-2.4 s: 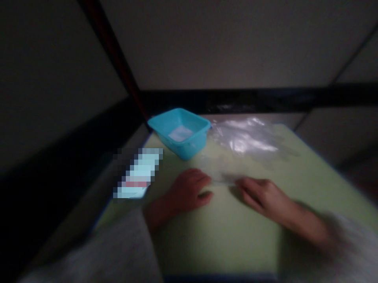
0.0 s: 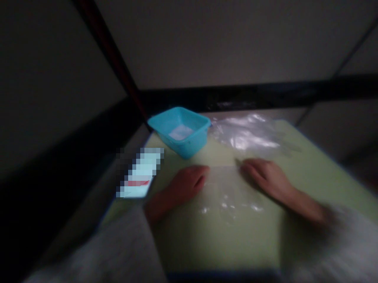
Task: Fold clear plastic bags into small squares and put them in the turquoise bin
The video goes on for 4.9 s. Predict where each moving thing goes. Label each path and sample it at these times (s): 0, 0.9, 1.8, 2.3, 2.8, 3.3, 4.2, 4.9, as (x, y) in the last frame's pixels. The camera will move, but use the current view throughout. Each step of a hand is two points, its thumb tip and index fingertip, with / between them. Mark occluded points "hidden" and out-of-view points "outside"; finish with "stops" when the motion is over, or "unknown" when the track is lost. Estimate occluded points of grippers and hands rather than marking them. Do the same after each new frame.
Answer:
left hand: (204, 177)/(210, 173) (216, 198)/(225, 178) (233, 214)/(241, 186) unknown
right hand: (248, 166)/(243, 167) (254, 157)/(255, 155) (256, 149)/(255, 152) (255, 147)/(252, 152) (253, 147)/(250, 150) (254, 146)/(250, 152) (254, 146)/(251, 150) (247, 172)/(241, 173)

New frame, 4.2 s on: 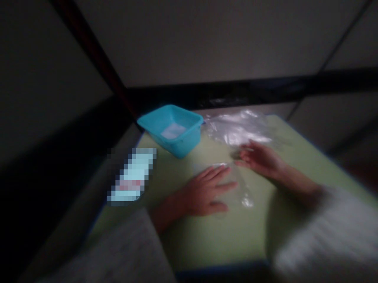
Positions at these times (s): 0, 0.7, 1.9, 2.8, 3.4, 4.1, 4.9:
clear plastic bag: (223, 186) (225, 185) (222, 183) (236, 190) (240, 194) (231, 185) (224, 185)
left hand: (229, 214)/(237, 185) (227, 207)/(232, 175) (196, 169)/(201, 163) (213, 207)/(219, 203) (226, 203)/(226, 176) (217, 208)/(214, 169) (216, 218)/(221, 177)
right hand: (247, 142)/(244, 146) (241, 169)/(235, 170) (239, 166)/(233, 160) (237, 169)/(225, 159) (239, 168)/(227, 156) (238, 178)/(226, 172) (234, 233)/(231, 220)

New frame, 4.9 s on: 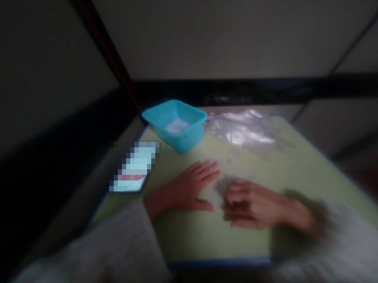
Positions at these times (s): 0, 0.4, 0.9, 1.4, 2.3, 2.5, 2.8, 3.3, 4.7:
clear plastic bag: (224, 182) (221, 181) (224, 179) (229, 178) (226, 179) (226, 179) (226, 178) (224, 174) (222, 170)
left hand: (214, 214)/(221, 174) (217, 210)/(216, 168) (218, 204)/(213, 164) (217, 208)/(214, 164) (213, 194)/(215, 199) (213, 194)/(215, 199) (213, 194)/(216, 199) (216, 227)/(218, 196) (212, 192)/(221, 192)
right hand: (232, 229)/(229, 217) (226, 197)/(216, 182) (225, 198)/(221, 161) (252, 198)/(237, 158) (237, 205)/(246, 210) (236, 204)/(244, 211) (235, 203)/(243, 209) (239, 198)/(235, 200) (237, 191)/(233, 191)

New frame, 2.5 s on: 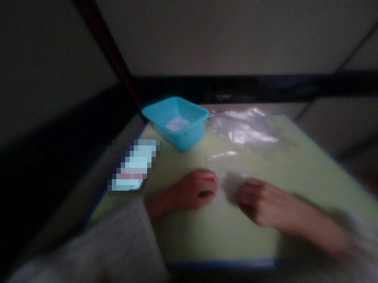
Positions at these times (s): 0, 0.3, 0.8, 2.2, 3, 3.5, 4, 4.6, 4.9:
clear plastic bag: (227, 178) (228, 178) (225, 174) (224, 170) (226, 168) (225, 168) (226, 169) stops
left hand: (214, 193)/(216, 199) (214, 194)/(217, 199) (216, 228)/(220, 196) (213, 192)/(222, 192) (211, 166)/(210, 166) (208, 174)/(204, 155) (208, 176)/(204, 156) (223, 194)/(228, 171) (225, 195)/(227, 170)
right hand: (237, 205)/(246, 212) (236, 203)/(244, 209) (241, 198)/(237, 201) (239, 191)/(235, 191) (239, 167)/(240, 158) (240, 167)/(242, 154) (242, 163)/(244, 151) (244, 162)/(246, 151) (246, 161)/(248, 151)

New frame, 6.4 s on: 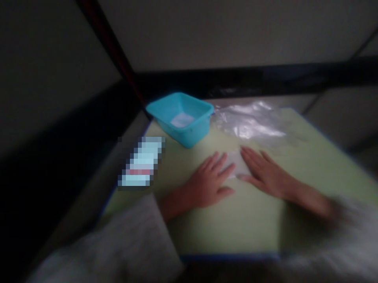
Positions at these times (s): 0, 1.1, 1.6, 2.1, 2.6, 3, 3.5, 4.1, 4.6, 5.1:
clear plastic bag: (233, 165) (229, 165) (230, 164) (233, 170) (233, 174) (233, 170) (229, 174) (231, 180) (231, 178) (230, 177)
left hand: (233, 194)/(234, 167) (204, 166)/(212, 153) (203, 168)/(216, 166) (200, 163)/(211, 168) (207, 168)/(216, 176) (213, 180)/(227, 183) (209, 163)/(217, 170) (221, 177)/(226, 166) (228, 190)/(231, 183) (227, 193)/(232, 188)
right hand: (242, 180)/(240, 152) (247, 164)/(243, 169) (230, 194)/(219, 178) (244, 202)/(233, 200) (243, 172)/(239, 170) (240, 178)/(231, 172) (231, 198)/(221, 171) (247, 197)/(247, 201) (247, 205)/(254, 210) (246, 206)/(253, 214)

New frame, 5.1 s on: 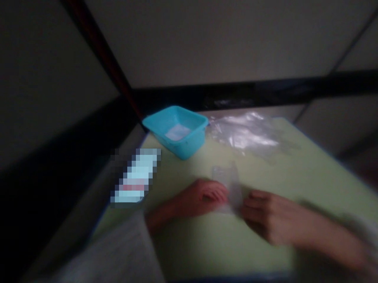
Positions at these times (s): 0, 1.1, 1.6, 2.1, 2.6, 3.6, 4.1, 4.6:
left hand: (225, 207)/(229, 201) (221, 202)/(223, 208) (221, 202)/(221, 205) (221, 184)/(213, 178) (218, 189)/(214, 168) (228, 201)/(229, 179) (232, 211)/(229, 183) (228, 214)/(228, 184)
right hand: (245, 220)/(252, 229) (249, 209)/(242, 201) (243, 203)/(239, 205) (236, 180)/(244, 185) (241, 176)/(240, 172) (230, 212)/(224, 174) (231, 216)/(224, 175) (234, 212)/(228, 174)

